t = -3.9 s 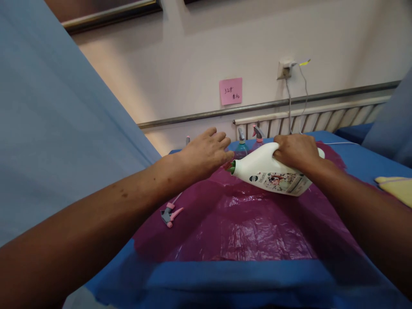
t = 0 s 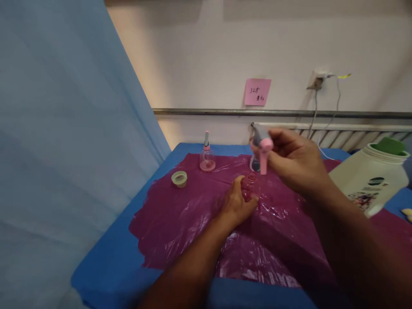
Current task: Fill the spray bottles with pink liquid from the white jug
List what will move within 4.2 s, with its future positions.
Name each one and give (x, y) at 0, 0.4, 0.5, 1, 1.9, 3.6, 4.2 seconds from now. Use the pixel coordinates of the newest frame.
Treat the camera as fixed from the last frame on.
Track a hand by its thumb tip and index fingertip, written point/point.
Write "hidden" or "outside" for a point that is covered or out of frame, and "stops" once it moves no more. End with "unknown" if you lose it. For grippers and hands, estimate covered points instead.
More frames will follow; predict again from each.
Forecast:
pink and grey spray head: (262, 144) (295, 136) (297, 134) (259, 166) (256, 172) (257, 170) (257, 165)
right hand: (250, 152)/(253, 141) (276, 140)/(281, 139) (274, 141)/(279, 140) (252, 175)/(253, 169) (253, 178)/(258, 172) (249, 176)/(255, 164) (256, 176)/(258, 160)

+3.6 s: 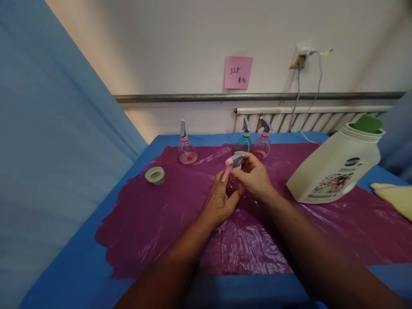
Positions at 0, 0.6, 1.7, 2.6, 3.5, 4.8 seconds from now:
clear pink bottle: hidden (236, 183) (237, 185) (236, 183) (221, 152) (220, 151)
pink and grey spray head: (234, 163) (233, 158) (234, 161) (234, 159) (222, 131) (219, 129)
right hand: (228, 169)/(235, 155) (234, 169)/(238, 151) (233, 171)/(239, 147) (230, 172)/(233, 166) (216, 139)/(226, 135) unknown

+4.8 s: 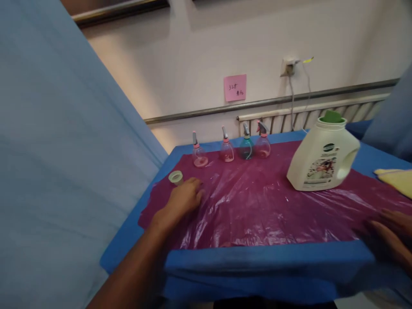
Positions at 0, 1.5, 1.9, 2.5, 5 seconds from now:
clear pink bottle: (200, 157) (200, 157) (198, 156) (219, 160) (243, 178)
pink and grey spray head: (195, 139) (195, 139) (195, 139) (211, 135) (248, 162)
left hand: (200, 189)/(204, 185) (187, 156)/(186, 145) (205, 158)/(199, 152) (225, 162)/(216, 150) (250, 185)/(245, 167)

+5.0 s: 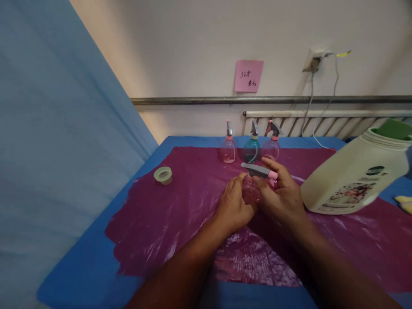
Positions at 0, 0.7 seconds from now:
pink and grey spray head: (260, 172) (308, 160)
right hand: (253, 179)/(260, 160) (294, 166)/(290, 171)

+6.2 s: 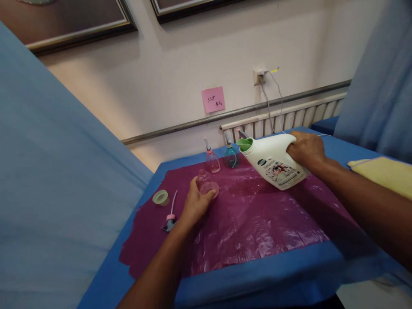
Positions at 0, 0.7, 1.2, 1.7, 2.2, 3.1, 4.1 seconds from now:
white jug with green spout: (276, 161) (270, 164) (264, 168) (261, 172) stops
clear pink bottle: (208, 185) (204, 175) (204, 179) (203, 187) stops
left hand: (214, 190)/(200, 176) (209, 185)/(201, 163) (204, 192)/(202, 168) (200, 198)/(200, 175) (198, 201)/(200, 177) (193, 199)/(202, 175) (192, 199)/(203, 175)
right hand: (286, 142)/(289, 143) (277, 145)/(278, 145) (263, 146)/(269, 147) (258, 151)/(262, 150) (257, 151)/(260, 150) (255, 153)/(256, 150) (254, 152)/(256, 151)

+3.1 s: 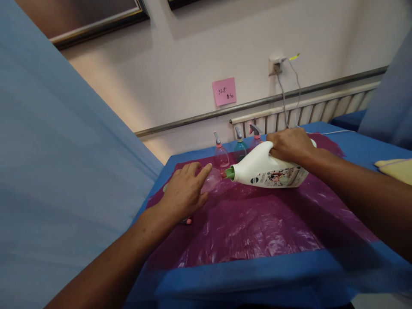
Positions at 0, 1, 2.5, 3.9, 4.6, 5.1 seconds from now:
left hand: (202, 191)/(211, 168) (200, 191)/(212, 168) (201, 188)/(214, 165) (201, 185)/(215, 169) (199, 180)/(218, 165) (202, 176)/(219, 165)

